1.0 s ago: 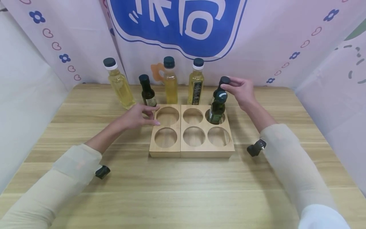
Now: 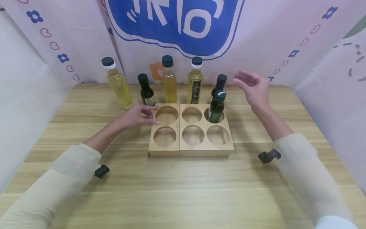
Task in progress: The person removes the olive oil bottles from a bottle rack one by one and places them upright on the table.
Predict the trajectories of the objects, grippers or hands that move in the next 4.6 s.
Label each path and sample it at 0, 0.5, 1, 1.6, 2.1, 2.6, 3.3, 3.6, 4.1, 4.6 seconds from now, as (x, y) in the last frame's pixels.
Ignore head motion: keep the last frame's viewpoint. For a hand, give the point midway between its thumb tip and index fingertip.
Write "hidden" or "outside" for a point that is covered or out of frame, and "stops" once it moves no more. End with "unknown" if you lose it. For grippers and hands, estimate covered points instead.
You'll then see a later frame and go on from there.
green olive oil bottle with white-marked cap: (216, 108) (216, 108) (217, 108) (226, 94) (234, 90) (239, 88) (241, 91) (240, 92) stops
right hand: (230, 76) (214, 94) (212, 96) (228, 77) (236, 72) (241, 71) (242, 75) (240, 76) (237, 78) (236, 78)

